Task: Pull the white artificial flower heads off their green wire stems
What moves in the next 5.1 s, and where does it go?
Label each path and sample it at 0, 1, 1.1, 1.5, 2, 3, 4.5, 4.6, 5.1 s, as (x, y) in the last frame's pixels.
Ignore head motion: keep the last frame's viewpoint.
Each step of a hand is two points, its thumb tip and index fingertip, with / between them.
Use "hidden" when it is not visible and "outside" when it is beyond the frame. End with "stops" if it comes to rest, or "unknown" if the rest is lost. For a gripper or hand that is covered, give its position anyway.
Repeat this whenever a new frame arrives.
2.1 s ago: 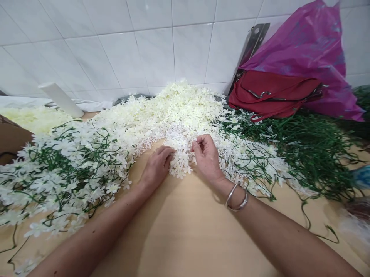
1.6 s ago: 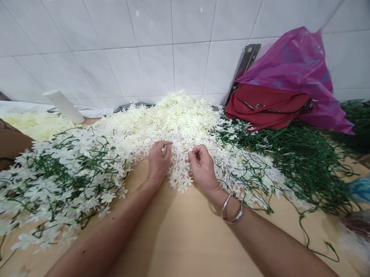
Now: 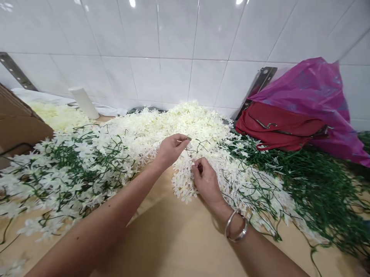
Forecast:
green wire stem: (188, 147) (180, 152) (179, 154) (186, 171) (176, 180) (176, 184) (177, 188) stops
white flower head: hidden (192, 162) (192, 163) (195, 160) (182, 172) (181, 172) stops
left hand: (191, 141)/(191, 143) (180, 144)/(185, 142) (178, 143)/(183, 138) (188, 165)/(188, 163) (176, 172)/(177, 172) (177, 175)/(177, 177) stops
right hand: (194, 166)/(195, 168) (194, 164)/(193, 160) (193, 164)/(191, 162) (196, 161)/(196, 159) (182, 171)/(183, 169) (178, 174)/(182, 173) (181, 175)/(182, 168) (181, 174)/(181, 169) (179, 175)/(182, 174)

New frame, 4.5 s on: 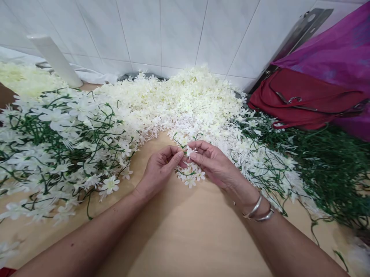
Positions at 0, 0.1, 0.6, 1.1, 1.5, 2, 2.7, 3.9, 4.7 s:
green wire stem: (185, 168) (185, 168) (184, 169) (180, 175) (181, 172) (191, 215) stops
white flower head: (190, 152) (190, 151) (188, 153) (188, 160) (190, 157) (209, 202) (209, 212) stops
left hand: (189, 151)/(185, 157) (189, 151)/(186, 157) (187, 153)/(185, 159) (189, 156)/(186, 164) (190, 155)/(186, 160) (206, 199)/(205, 200) (183, 156)/(185, 155) (178, 148)/(179, 142) (205, 161)/(208, 158)
right hand: (191, 154)/(189, 146) (190, 153)/(189, 148) (188, 155)/(189, 153) (187, 161)/(193, 159) (188, 156)/(192, 153) (202, 147)/(203, 148) (215, 147)/(214, 150) (208, 139)/(207, 137) (226, 131)/(225, 130)

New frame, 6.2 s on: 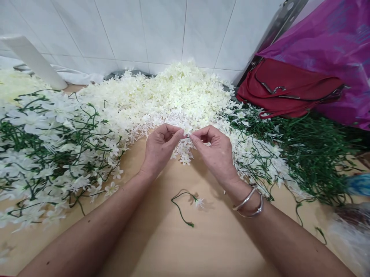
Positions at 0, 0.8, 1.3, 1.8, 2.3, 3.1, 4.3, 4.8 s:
green wire stem: (180, 205) (180, 205) (180, 205) (180, 205) (193, 206) (173, 179) (168, 178) (168, 180)
white flower head: (199, 203) (199, 203) (199, 203) (201, 200) (202, 197) (189, 169) (185, 177) (185, 176)
white flower head: (186, 135) (191, 135) (193, 136) (197, 133) (189, 141) (177, 158) (171, 160) (175, 160)
left hand: (186, 131)/(182, 134) (192, 134)/(189, 137) (194, 135)/(190, 138) (201, 216)/(204, 211) (200, 226)/(195, 223) (172, 166)/(172, 162) stops
right hand: (193, 135)/(194, 138) (190, 136)/(194, 136) (192, 135)/(197, 136) (194, 132)/(199, 135) (190, 140)/(192, 142) (175, 155)/(179, 161) (171, 158)/(172, 156) (172, 161)/(175, 159)

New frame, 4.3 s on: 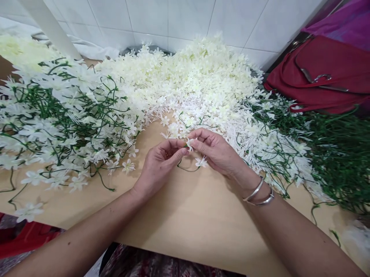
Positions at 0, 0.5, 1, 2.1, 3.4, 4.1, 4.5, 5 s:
white flower head: hidden hidden hidden hidden (188, 148) (186, 141) (189, 142) (189, 137)
left hand: (189, 147)/(186, 147) (191, 147)/(186, 147) (189, 149)/(186, 153) (173, 135)/(173, 131) (189, 149)/(184, 141) (188, 141)/(188, 138) (191, 145)/(192, 139) (188, 142)/(186, 139)
right hand: (190, 141)/(190, 140) (190, 145)/(192, 144) (187, 147)/(191, 148) (193, 137)/(197, 137) (211, 138)/(207, 143) (189, 145)/(191, 147) (189, 143)/(194, 133) (186, 143)/(192, 133)

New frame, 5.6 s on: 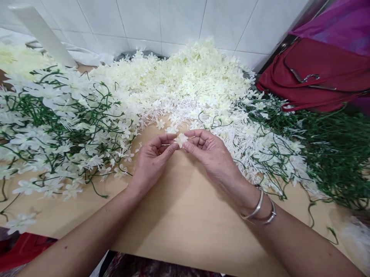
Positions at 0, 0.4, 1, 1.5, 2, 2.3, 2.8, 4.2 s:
white flower head: (181, 140) (179, 141) (175, 142) (171, 135) (170, 135) (172, 138) (179, 144) (180, 144)
left hand: (181, 144)/(177, 137) (177, 140)/(173, 140) (175, 141)/(171, 142) (172, 137)/(171, 141) (172, 139)/(170, 144) (179, 141)/(174, 146) (184, 145)/(180, 147) (183, 143)/(179, 150)
right hand: (181, 143)/(185, 135) (181, 144)/(184, 138) (178, 147)/(182, 143) (187, 142)/(188, 139) (187, 142)/(188, 144) (179, 147)/(183, 151) (180, 145)/(184, 149) (182, 147)/(187, 149)

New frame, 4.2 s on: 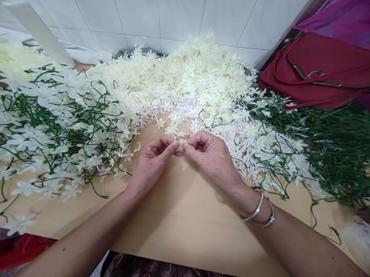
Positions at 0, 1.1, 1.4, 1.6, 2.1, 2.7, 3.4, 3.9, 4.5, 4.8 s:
white flower head: (180, 144) (171, 136) (179, 143) (180, 143) (181, 144) (184, 143) (185, 143) (178, 138) (188, 145) (189, 146)
left hand: (183, 142)/(179, 149) (175, 138)/(172, 144) (181, 142)/(184, 146) (181, 143)/(184, 144) (183, 144)/(181, 144) (183, 145)/(177, 135) (187, 146)/(183, 139) (178, 142)/(175, 143) (186, 150)/(184, 146) (189, 151)/(183, 149)
right hand: (182, 146)/(187, 149) (191, 143)/(192, 145) (184, 147)/(182, 149) (185, 145)/(183, 146) (185, 144)/(182, 145) (186, 137)/(185, 140) (194, 129)/(193, 129) (195, 146)/(189, 148) (204, 149)/(201, 151) (198, 154)/(200, 154)

